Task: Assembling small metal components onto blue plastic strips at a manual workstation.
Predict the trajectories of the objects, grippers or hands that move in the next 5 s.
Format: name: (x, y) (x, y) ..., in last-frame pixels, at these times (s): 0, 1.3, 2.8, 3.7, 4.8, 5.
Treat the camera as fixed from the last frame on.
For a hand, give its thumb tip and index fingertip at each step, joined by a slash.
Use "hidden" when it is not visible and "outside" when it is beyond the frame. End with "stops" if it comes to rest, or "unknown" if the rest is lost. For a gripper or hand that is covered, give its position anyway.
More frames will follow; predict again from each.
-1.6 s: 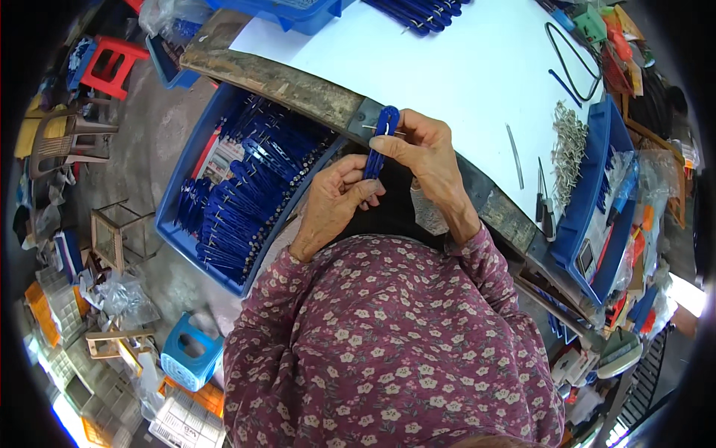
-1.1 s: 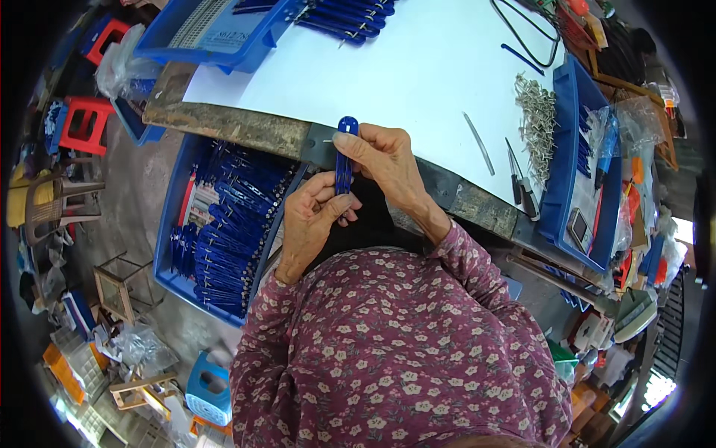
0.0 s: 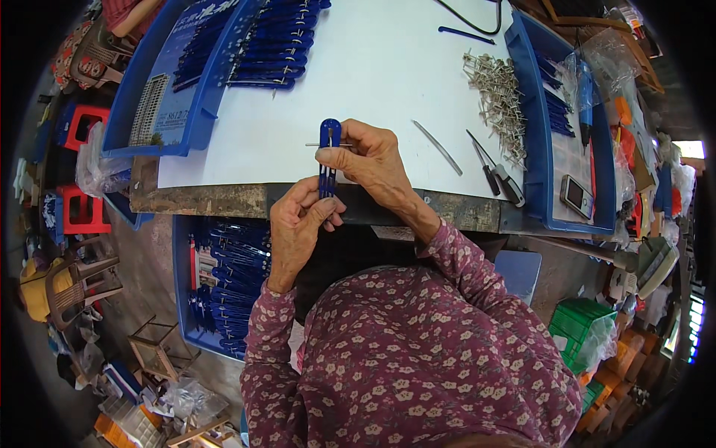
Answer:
blue strip assembly with metal pins: (328, 159) (302, 88) (262, 81) stops
left hand: (332, 198)/(332, 183) (269, 100)/(278, 92) (208, 74)/(211, 69) (160, 63)/(158, 47) (369, 161)/(372, 149) (371, 162)/(374, 151)
right hand: (324, 147)/(328, 152) (328, 93)/(324, 74) (304, 53)/(317, 48) (406, 153)/(411, 128) (550, 131)/(550, 122) (559, 130)/(558, 122)

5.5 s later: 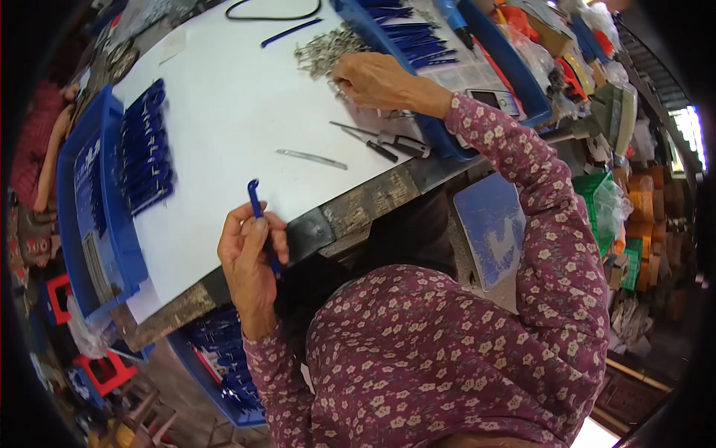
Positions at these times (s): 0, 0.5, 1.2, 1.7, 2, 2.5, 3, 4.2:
blue plastic strip with hooked end: (264, 228) (258, 221) (261, 226) (261, 223) (265, 224) (263, 220) (268, 214) (258, 218)
small cross-shaped metal pin: hidden (332, 84) (257, 202) (263, 197) (268, 197) (272, 196) (285, 191) hidden
left hand: (258, 219)/(260, 206) (249, 206)/(254, 189) (239, 206)/(255, 196) (244, 203)/(260, 194) (250, 204)/(264, 194) (267, 201)/(276, 188) (276, 197)/(285, 194) (266, 205)/(276, 207)
right hand: (345, 81)/(346, 77) (338, 90)/(346, 91) (264, 205)/(268, 205) (267, 195)/(275, 201) (269, 194)/(277, 200) (273, 199)/(280, 199) (296, 198)/(286, 187) (261, 210)/(272, 211)

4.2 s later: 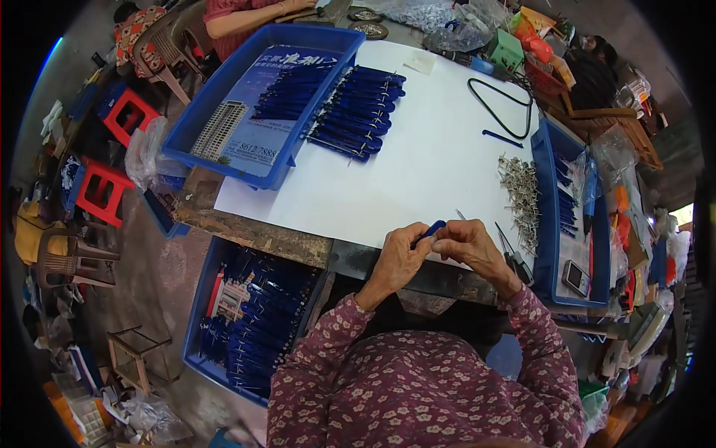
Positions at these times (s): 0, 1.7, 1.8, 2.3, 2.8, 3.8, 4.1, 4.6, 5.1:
blue plastic strip with hooked end: (417, 241) (418, 241) (420, 243) (424, 250) (427, 255) stops
small cross-shaped metal pin: hidden (440, 239) (441, 238) (461, 239) (453, 244) (450, 254) stops
left hand: (434, 239)/(433, 244) (431, 234)/(433, 236) (432, 233)/(435, 236) (435, 235)/(443, 233) (438, 239)/(449, 236) (446, 250)/(450, 245) (447, 254)/(449, 248) (444, 255)/(446, 251) (443, 256)/(445, 253)
right hand: (438, 240)/(432, 245) (431, 250)/(432, 232) (434, 247)/(436, 229) (459, 241)/(455, 234) (452, 245)/(441, 240) (453, 256)/(441, 252) (452, 262)/(443, 257) stops

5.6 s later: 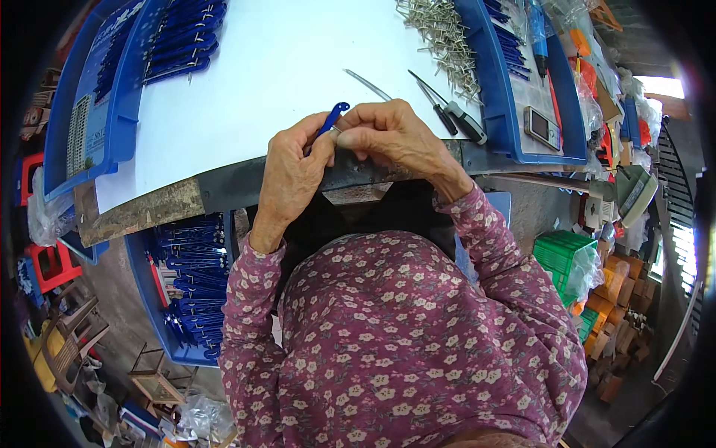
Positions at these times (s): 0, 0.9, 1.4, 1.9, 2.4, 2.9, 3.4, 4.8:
blue plastic strip with hooked end: (314, 141) (314, 142) (313, 139) (312, 135) (316, 140) (323, 142) (329, 145) (314, 141)
left hand: (337, 131)/(343, 126) (337, 133)/(344, 127) (334, 131)/(342, 122) (325, 129)/(332, 115) (331, 135)/(324, 125) (336, 141)/(328, 129) (339, 145)/(333, 131) (320, 125)/(338, 110)
right hand: (344, 138)/(344, 143) (344, 139)/(344, 144) (340, 139)/(341, 140) (335, 134)/(334, 127) (338, 141)/(330, 128) (336, 145)/(332, 125) (344, 138)/(330, 135) (341, 126)/(341, 123)

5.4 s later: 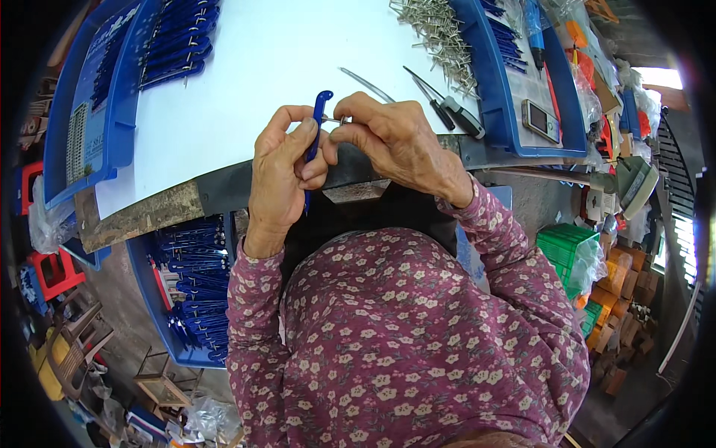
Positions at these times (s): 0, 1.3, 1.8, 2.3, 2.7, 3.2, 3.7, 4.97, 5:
blue plastic strip with hooked end: (312, 150) (318, 136) (322, 131) (323, 129) (323, 127) (317, 130) (317, 133) (310, 129) (310, 128)
small cross-shaped metal pin: (340, 121) (336, 122) (356, 123) (356, 124) (354, 121) (345, 121) (339, 121) (345, 114) (345, 114)
left hand: (309, 119)/(322, 115) (326, 113)/(333, 126) (344, 118)/(348, 123) (344, 121)/(349, 127) (343, 117)/(348, 121) (338, 118)/(343, 121) (336, 124)/(341, 111) (299, 102)/(322, 103) (299, 102)/(322, 103)
right hand: (341, 133)/(343, 123) (350, 138)/(351, 131) (353, 135)/(356, 117) (365, 115)/(356, 143) (354, 129)/(357, 125) (351, 119)/(347, 146) (354, 114)/(342, 135) (346, 122)/(350, 114) (346, 123)/(350, 115)

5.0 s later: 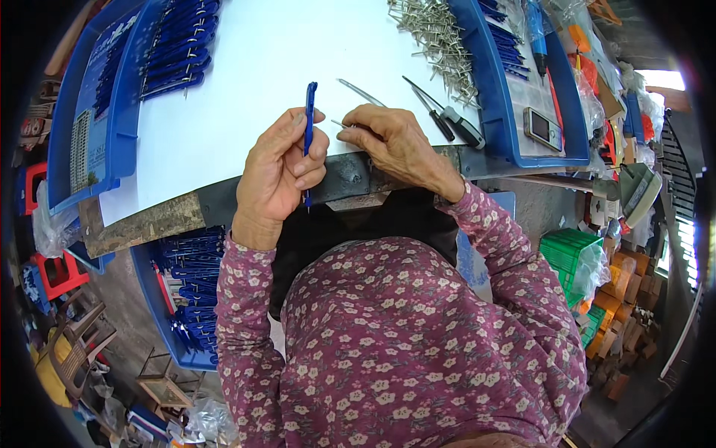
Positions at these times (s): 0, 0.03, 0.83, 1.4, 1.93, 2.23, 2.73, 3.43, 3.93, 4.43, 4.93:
blue plastic strip with hooked end: (308, 142) (308, 142) (305, 136) (286, 123) (297, 119) (301, 119) (302, 120) (302, 128) (301, 131) (306, 135) (310, 139)
thin flat metal blade: (369, 97) (369, 97) (368, 97) (373, 95) (329, 108) (333, 109) (335, 112) (332, 116) (343, 115) (344, 109) (346, 98)
left hand: (297, 115)/(320, 116) (296, 116)/(320, 116) (293, 114)/(313, 114) (269, 101)/(287, 96) (281, 95)/(303, 89) (287, 95)/(308, 90) (290, 95)/(309, 90) (297, 99)/(309, 101) (292, 102)/(313, 102) (297, 106)/(320, 102) (308, 107)/(329, 105)
right hand: (344, 134)/(348, 126) (344, 135)/(349, 127) (363, 113)/(364, 98) (377, 100)/(372, 84) (325, 102)/(333, 114) (327, 106)/(335, 113) (330, 108)/(340, 118) (324, 113)/(335, 120) (334, 115)/(341, 118) (339, 111)/(339, 103) (350, 94)/(354, 90)

